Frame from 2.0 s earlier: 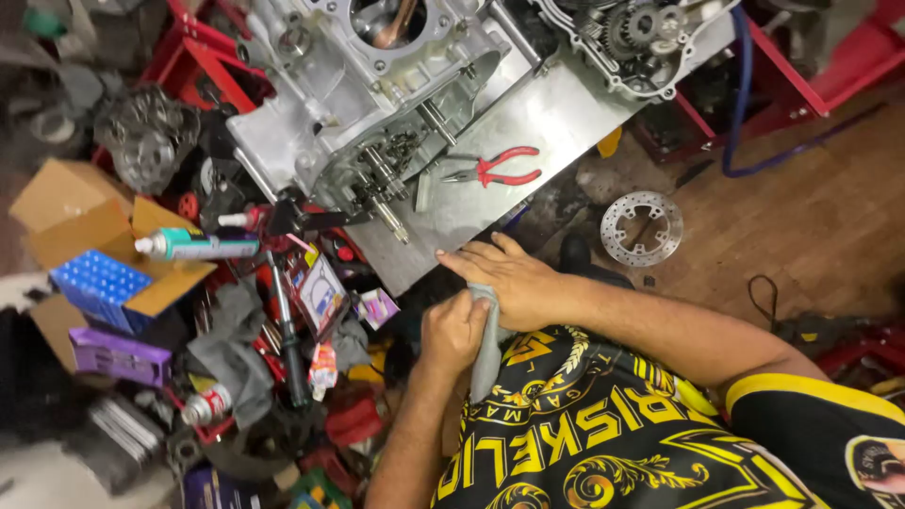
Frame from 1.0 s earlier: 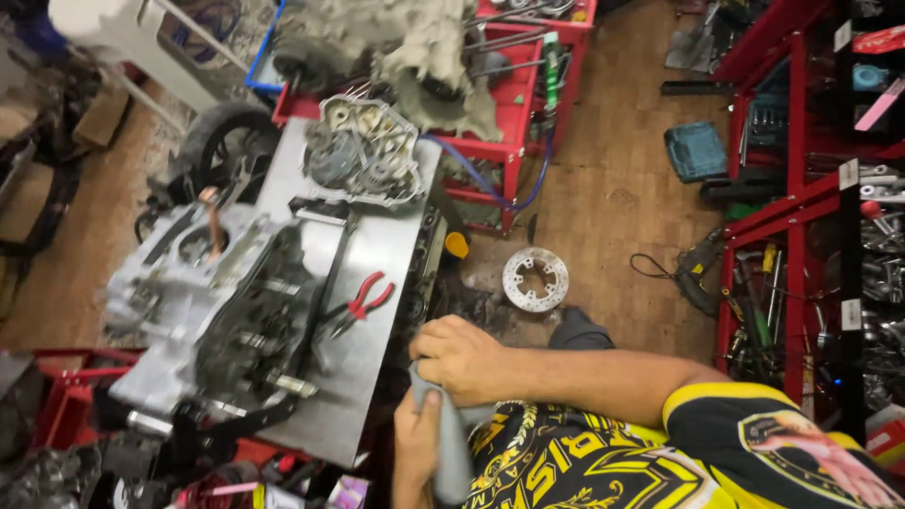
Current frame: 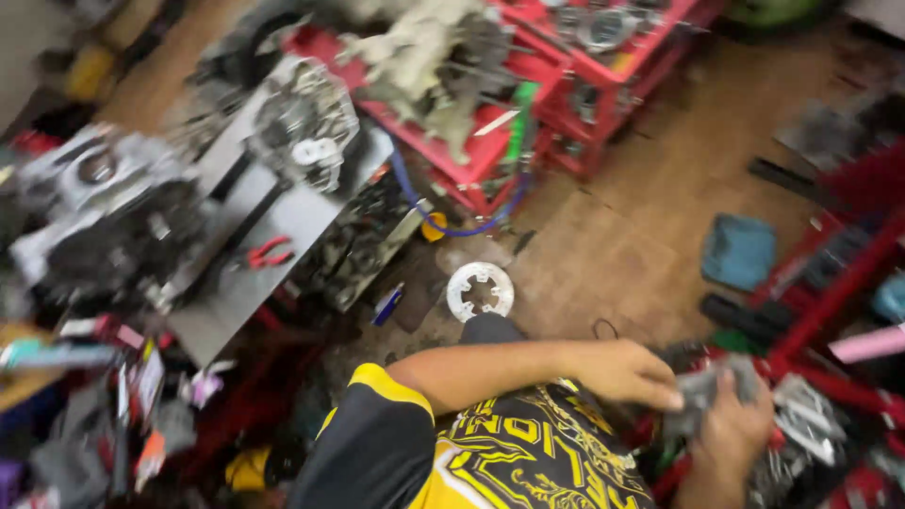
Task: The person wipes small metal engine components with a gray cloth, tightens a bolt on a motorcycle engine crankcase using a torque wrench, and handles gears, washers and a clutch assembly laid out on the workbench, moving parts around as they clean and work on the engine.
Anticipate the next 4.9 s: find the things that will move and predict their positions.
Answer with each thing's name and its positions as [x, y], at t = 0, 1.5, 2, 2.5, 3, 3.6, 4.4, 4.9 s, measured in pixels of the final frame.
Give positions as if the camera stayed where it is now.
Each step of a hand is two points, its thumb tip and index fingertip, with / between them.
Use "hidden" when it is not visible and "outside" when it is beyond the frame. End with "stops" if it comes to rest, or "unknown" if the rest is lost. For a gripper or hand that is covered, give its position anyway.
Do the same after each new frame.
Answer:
gray cloth: [703, 393] [291, 237] [305, 245] [290, 239] [286, 234] [289, 237] [272, 253] [257, 268]
large steel gear: hidden [308, 99] [303, 88] [286, 94] [270, 100] [270, 100] [270, 100] [252, 104]
left hand: [676, 404]/[673, 402] [284, 244]/[298, 241] [294, 250]/[316, 241] [280, 241]/[302, 234] [281, 230]/[300, 231] [284, 249]/[290, 242] [269, 264]/[265, 259] [251, 278]/[254, 262]
right hand: [727, 372]/[738, 366] [281, 100]/[269, 74] [276, 93]/[268, 64] unknown

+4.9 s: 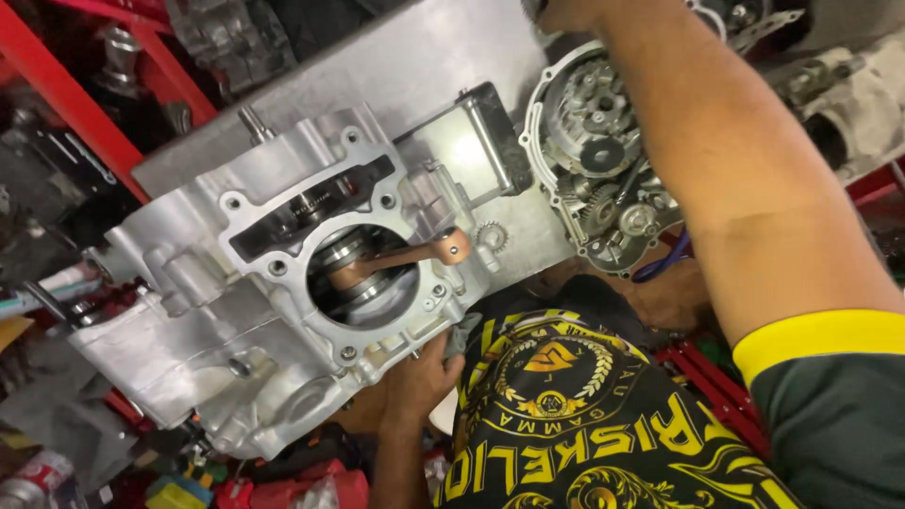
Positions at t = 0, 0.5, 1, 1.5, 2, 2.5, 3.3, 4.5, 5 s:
gray cloth: [460, 336] [460, 347] [408, 356] [364, 364] [326, 371] [326, 393] [403, 381] [425, 370] [426, 362]
large steel gear: [545, 58] [541, 88] [545, 187] [547, 258] [527, 258] stops
small dark gear: hidden hidden hidden hidden hidden hidden [539, 219] hidden [460, 279]
left hand: [454, 355]/[448, 320] [455, 363]/[447, 336] [430, 338]/[403, 323] [414, 325]/[404, 334] [338, 370]/[324, 379] [341, 376]/[312, 365] [423, 378]/[408, 385] [446, 372]/[428, 361] [450, 367]/[427, 370]

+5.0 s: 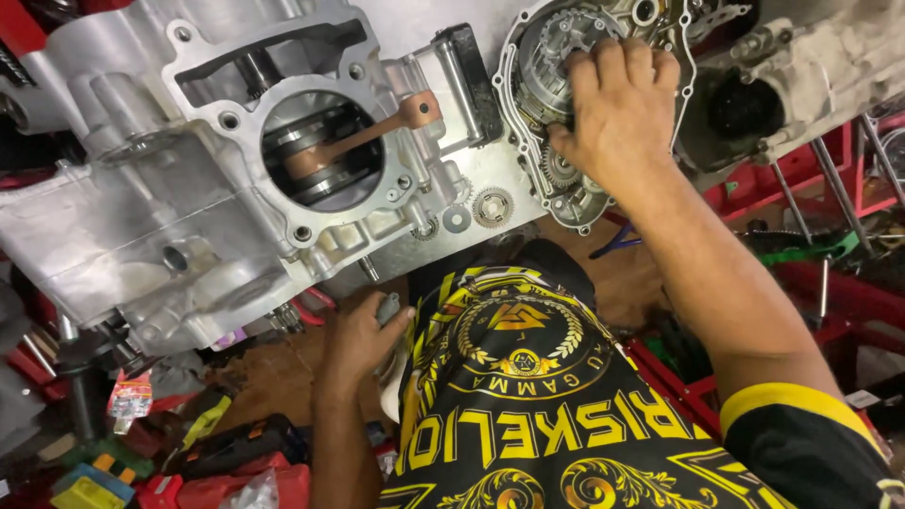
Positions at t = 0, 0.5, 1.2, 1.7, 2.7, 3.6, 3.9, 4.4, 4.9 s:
gray cloth: [387, 307] [395, 298] [398, 296] [399, 301] [396, 309] [430, 269] [432, 269] [451, 301] [518, 408]
round clutch hub assembly: [566, 59] [565, 60] [560, 67] [569, 54] [572, 44] [568, 78] stops
left hand: [411, 311]/[388, 317] [417, 303]/[392, 287] [421, 302]/[401, 285] [421, 308]/[400, 303] [416, 315]/[393, 311] [453, 273]/[432, 269] [458, 269]/[438, 262] [429, 275]/[440, 262] [515, 367]/[523, 362]
right hand: [553, 129]/[585, 56] [546, 116]/[588, 60] [544, 136]/[582, 74] [532, 134]/[550, 33] [593, 100]/outside [574, 116]/[607, 27] [597, 193]/[602, 195] [580, 205]/[581, 211] [533, 408]/[533, 388]

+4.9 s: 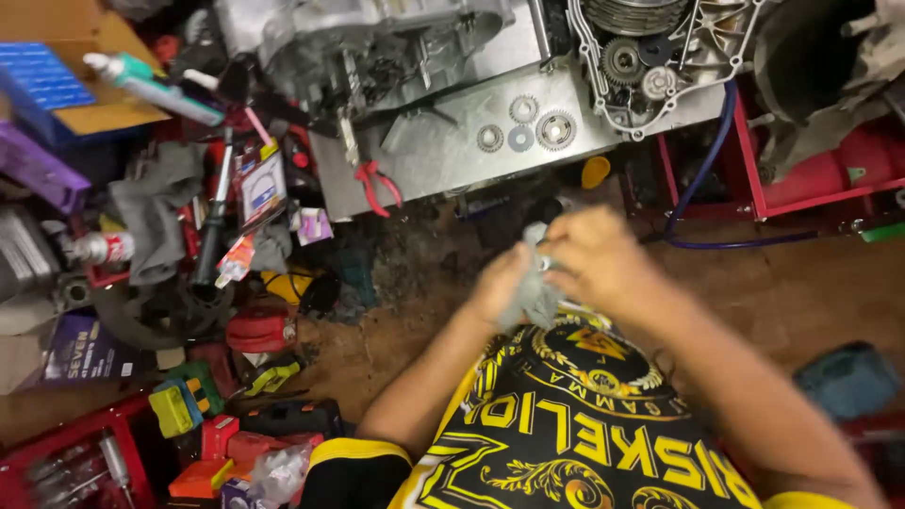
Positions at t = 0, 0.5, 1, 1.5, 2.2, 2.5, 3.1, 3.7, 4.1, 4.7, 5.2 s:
gray cloth: [532, 287] [568, 348] [430, 272] [343, 224] [359, 225] [389, 226] [402, 224] [394, 207] [394, 207] [422, 218] [419, 205]
small steel bushing: [546, 263] hidden hidden hidden hidden hidden [411, 210] [387, 212] [384, 209] [399, 197] [380, 189]
left hand: [537, 247]/[549, 257] [583, 332]/[601, 305] [428, 233]/[455, 235] [354, 201]/[369, 195] [351, 207]/[364, 197] [366, 200]/[360, 176] [391, 243]/[374, 192] [355, 209]/[364, 196] [360, 209]/[369, 193] [402, 216]/[393, 176] [396, 204]/[385, 168]
right hand: [543, 273]/[547, 253] [571, 362]/[580, 318] [441, 292]/[442, 280] [349, 211]/[360, 205] [378, 220]/[392, 198] [421, 224]/[423, 198] [435, 215]/[442, 200] [420, 200]/[424, 200] [422, 200]/[416, 204] [433, 193]/[444, 195] [450, 217]/[456, 197]

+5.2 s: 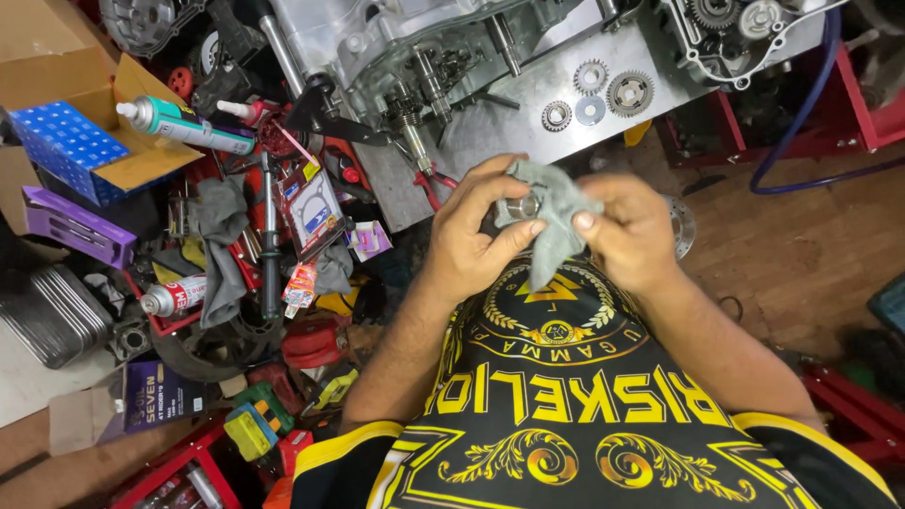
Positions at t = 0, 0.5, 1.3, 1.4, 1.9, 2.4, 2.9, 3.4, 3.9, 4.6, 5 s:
gray cloth: [554, 215] [623, 216] [562, 243] [573, 242] [582, 225] [602, 229] [616, 236] [648, 230] [622, 211] [611, 211] [608, 216]
small steel bushing: [520, 208] [524, 226] [547, 224] [549, 224] [554, 225] [553, 228] [542, 198] [537, 186] [557, 194] [562, 211] [561, 215]
left hand: [542, 221]/[524, 184] [538, 245]/[525, 212] [562, 238]/[568, 220] [557, 240]/[559, 209] [564, 242]/[562, 205] [561, 251]/[556, 209] [557, 225]/[545, 181] [546, 209]/[539, 173] [562, 220]/[558, 183] [574, 233]/[569, 191] [576, 234]/[572, 195]
right hand: [581, 219]/[582, 196] [691, 192]/[705, 182] [590, 242]/[579, 227] [603, 232]/[592, 218] [576, 258]/[583, 215] [634, 211]/[657, 187] [676, 207]/[698, 154] [695, 246]/[707, 214] [664, 211]/[672, 190] [599, 220]/[608, 203] [606, 227]/[614, 214]

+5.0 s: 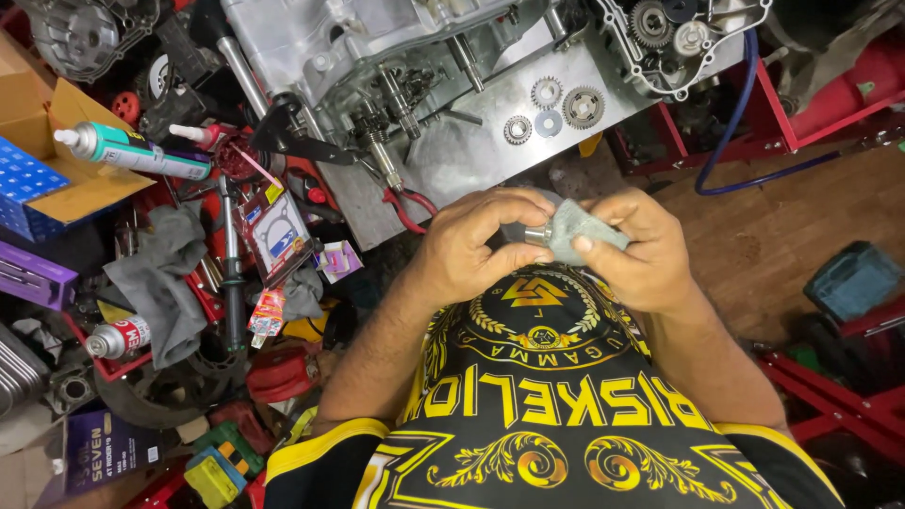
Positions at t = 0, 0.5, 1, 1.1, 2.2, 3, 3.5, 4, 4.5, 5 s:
gray cloth: [580, 232] [585, 248] [576, 266] [579, 273] [584, 271] [591, 262] [568, 228] [522, 189] [719, 65] [627, 173]
small steel bushing: [537, 235] [544, 245] [555, 254] [559, 250] [585, 238] [599, 228] [598, 237] [578, 255] hidden hidden
left hand: [553, 251]/[547, 214] [553, 263]/[557, 228] [555, 275]/[564, 236] [563, 274]/[572, 231] [581, 261]/[579, 231] [585, 232]/[588, 216] [537, 194]/[546, 146] [466, 114]/[501, 119] [613, 223]/[599, 210] [627, 221]/[628, 144]
right hand: [579, 242]/[585, 230] [569, 246]/[563, 236] [579, 244]/[580, 228] [584, 241]/[575, 234] [595, 239]/[608, 226] [601, 241]/[603, 205] [588, 249]/[594, 212] [568, 267]/[571, 239] [638, 185]/[634, 169] [624, 189]/[636, 172]

